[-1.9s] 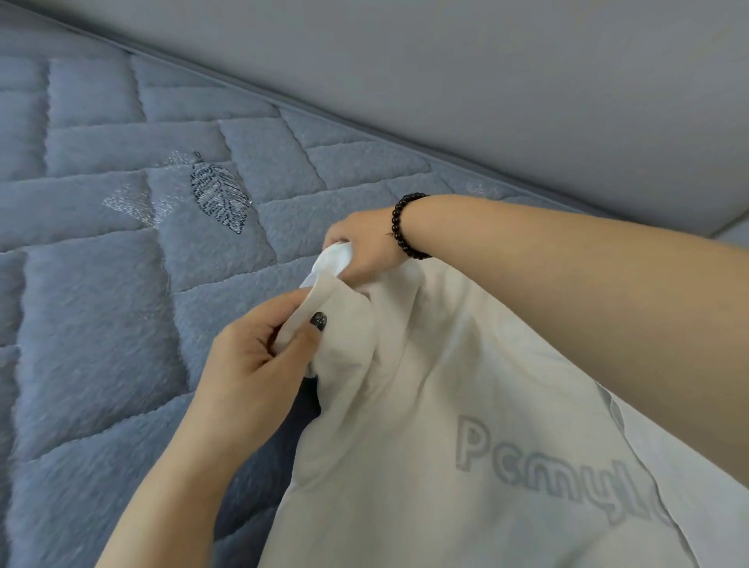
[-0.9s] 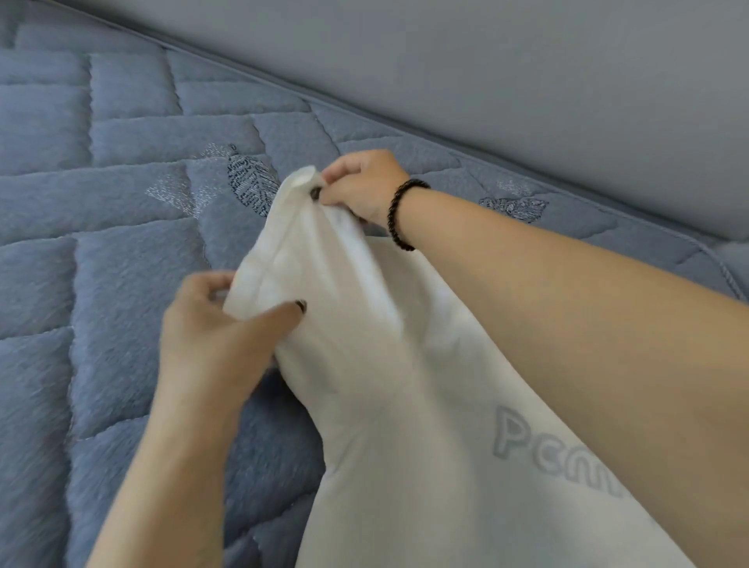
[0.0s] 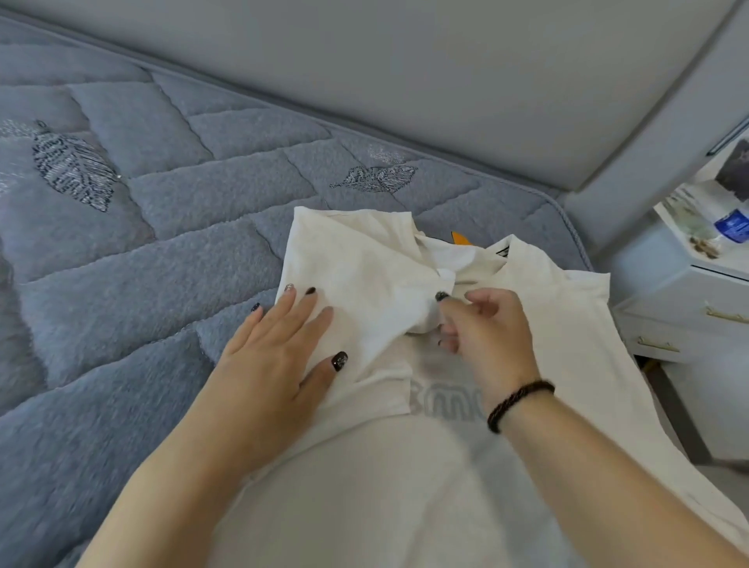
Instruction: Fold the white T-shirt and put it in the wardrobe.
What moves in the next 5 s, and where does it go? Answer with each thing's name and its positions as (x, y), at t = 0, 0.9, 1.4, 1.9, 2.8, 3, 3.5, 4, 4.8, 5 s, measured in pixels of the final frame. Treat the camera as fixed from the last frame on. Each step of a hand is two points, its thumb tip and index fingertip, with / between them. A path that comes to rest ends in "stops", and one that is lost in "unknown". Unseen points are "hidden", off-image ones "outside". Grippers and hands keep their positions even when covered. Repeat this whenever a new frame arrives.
white T-shirt: (439, 433) (445, 438) (439, 453) (441, 425) (458, 438) (475, 446) (499, 538) outside outside hidden
left hand: (342, 346)/(336, 287) (343, 371)/(342, 290) (354, 290)/(320, 242) (349, 238)/(328, 207) (390, 253)/(355, 249) (375, 345)/(364, 334) (386, 380)/(371, 375) outside unknown
right hand: (433, 296)/(453, 308) (489, 318)/(487, 300) (501, 324)/(494, 302) (537, 294)/(520, 270) (559, 334)/(557, 327) (561, 338)/(557, 325) (606, 453)/(602, 426) outside outside outside

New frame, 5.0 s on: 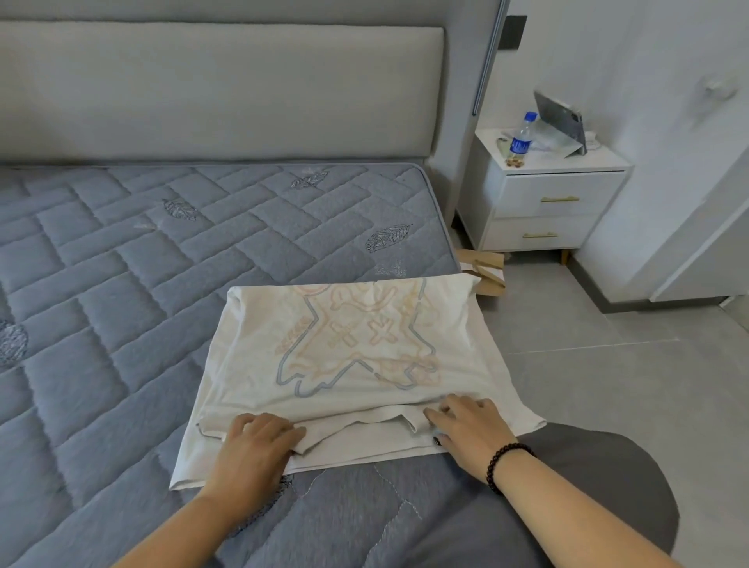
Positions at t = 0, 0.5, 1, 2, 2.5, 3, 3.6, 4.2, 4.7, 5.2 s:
white T-shirt: (357, 369) (363, 373) (358, 368) (426, 375) (416, 366) (392, 351) (326, 371) (316, 382) (321, 377) (330, 390)
left hand: (283, 456)/(300, 445) (283, 499)/(301, 482) (440, 380)/(454, 369) (473, 298)/(450, 276) (461, 267)/(465, 266) (402, 242)/(416, 234) (250, 300)/(261, 289) (257, 341)/(242, 339) (249, 427)/(247, 435) (255, 458)/(237, 455)
right hand: (437, 426)/(425, 404) (439, 447)/(427, 452) (496, 413)/(500, 396) (479, 395)/(496, 382) (518, 381)/(530, 391) (477, 346)/(484, 346) (259, 408)/(255, 395) (366, 395)/(364, 376) (392, 421)/(405, 421) (430, 414)/(431, 385)

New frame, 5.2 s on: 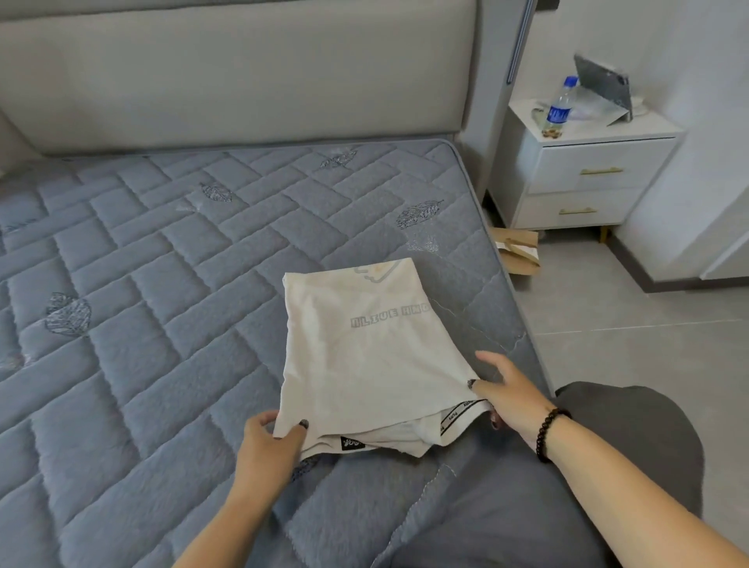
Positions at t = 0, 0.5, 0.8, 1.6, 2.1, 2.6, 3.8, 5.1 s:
white T-shirt: (369, 357) (364, 307) (367, 294) (367, 304) (374, 307) (488, 304) outside hidden
left hand: (300, 418)/(283, 416) (288, 303)/(294, 297) (300, 272)/(311, 266) (298, 329)/(296, 335) (342, 295)/(327, 307) (431, 270)/(437, 278) outside unknown
right hand: (469, 381)/(469, 353) (458, 279)/(441, 285) (421, 247)/(417, 255) (428, 316)/(433, 319) (408, 292)/(417, 299) (561, 296)/(537, 295) outside unknown

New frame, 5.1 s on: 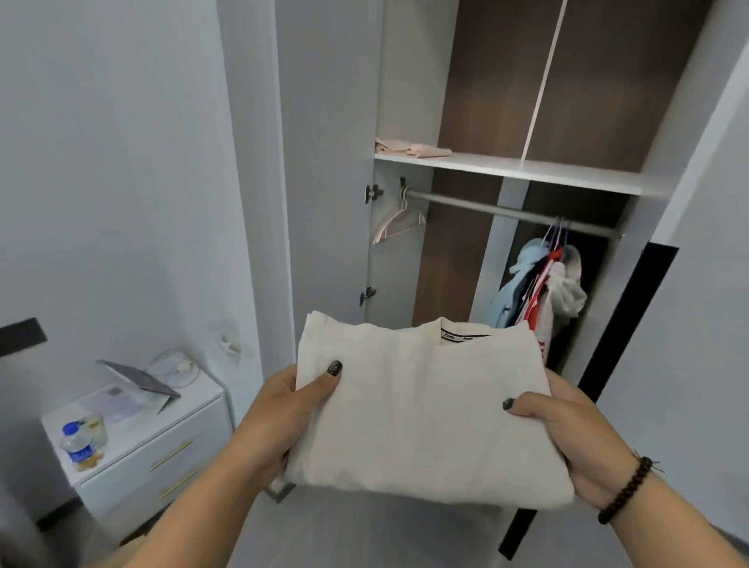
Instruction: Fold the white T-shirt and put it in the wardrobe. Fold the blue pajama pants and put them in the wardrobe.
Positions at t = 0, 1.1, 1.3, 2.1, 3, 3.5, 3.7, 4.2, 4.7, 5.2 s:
white T-shirt: (427, 410) (393, 165) (409, 143) (412, 140) (410, 137) (399, 133) (392, 131) (382, 132) hidden hidden
left hand: (338, 367)/(345, 376) (355, 160)/(360, 167) (370, 142)/(375, 151) (393, 135)/(397, 145) (411, 135)/(406, 123) (404, 146)/(400, 132) (399, 148)/(399, 135) (416, 205)/(429, 197) (481, 330)/(508, 312) outside
right hand: (506, 408)/(490, 375) (437, 148)/(434, 140) (443, 119)/(443, 117) (423, 129)/(426, 127) (418, 128)/(424, 123) (420, 135)/(417, 142) (417, 141)/(431, 130) (440, 219)/(449, 207) (486, 376)/(511, 366) outside

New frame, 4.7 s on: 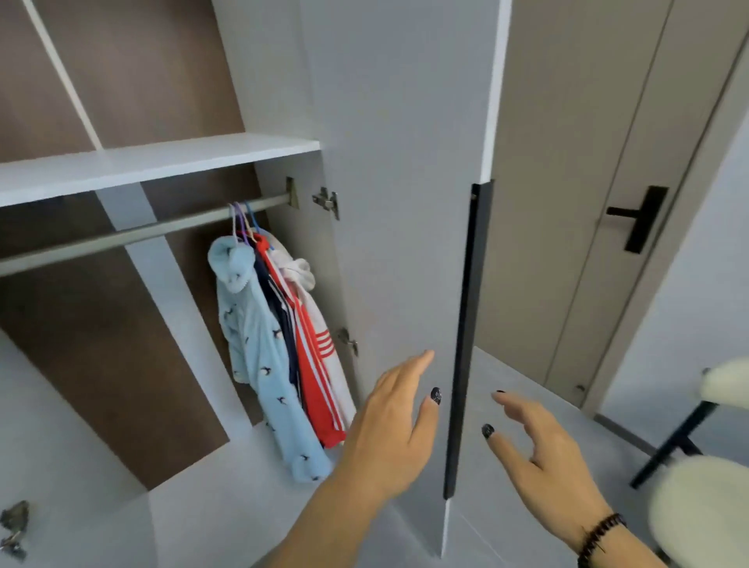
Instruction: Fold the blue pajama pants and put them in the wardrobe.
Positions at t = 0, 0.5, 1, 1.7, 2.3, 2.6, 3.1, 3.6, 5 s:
left hand: (435, 393)/(436, 345) outside outside outside outside outside outside outside (615, 543)/(600, 516)
right hand: (488, 430)/(487, 392) outside outside outside outside outside outside outside outside

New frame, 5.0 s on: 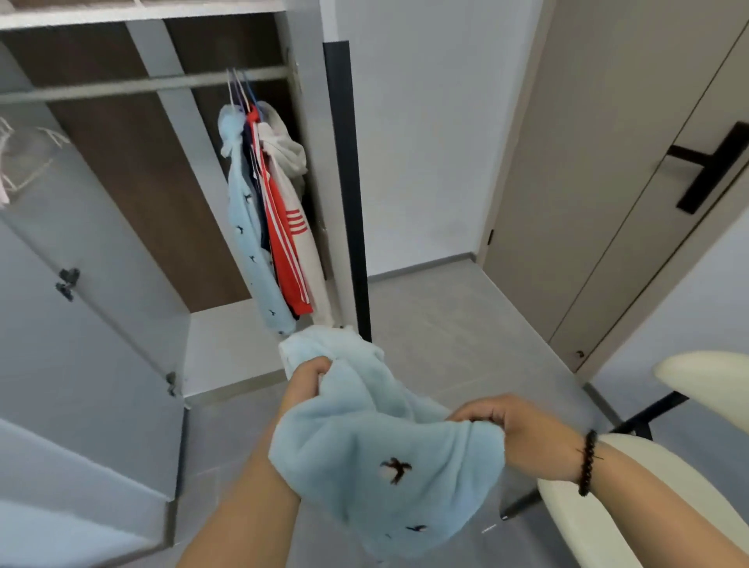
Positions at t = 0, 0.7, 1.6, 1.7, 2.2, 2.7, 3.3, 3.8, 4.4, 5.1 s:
light blue patterned pajama pants: (386, 451) (363, 398) (151, 433) (135, 438) (164, 404) (131, 391) (118, 292) (89, 276) (128, 295) (65, 283)
left hand: (340, 376)/(359, 366) (324, 426)/(338, 398) (101, 285)/(101, 252) (106, 277)/(95, 236) (27, 308)/(22, 291) outside outside outside outside (52, 92)/(46, 89)
right hand: (459, 448)/(438, 434) (368, 325)/(352, 301) (200, 292)/(201, 260) (147, 340)/(160, 283) (272, 348)/(254, 342) (283, 319)/(227, 284) (240, 202)/(271, 207) (303, 99)/(315, 85) (241, 90)/(248, 85) (82, 126)/(45, 96)

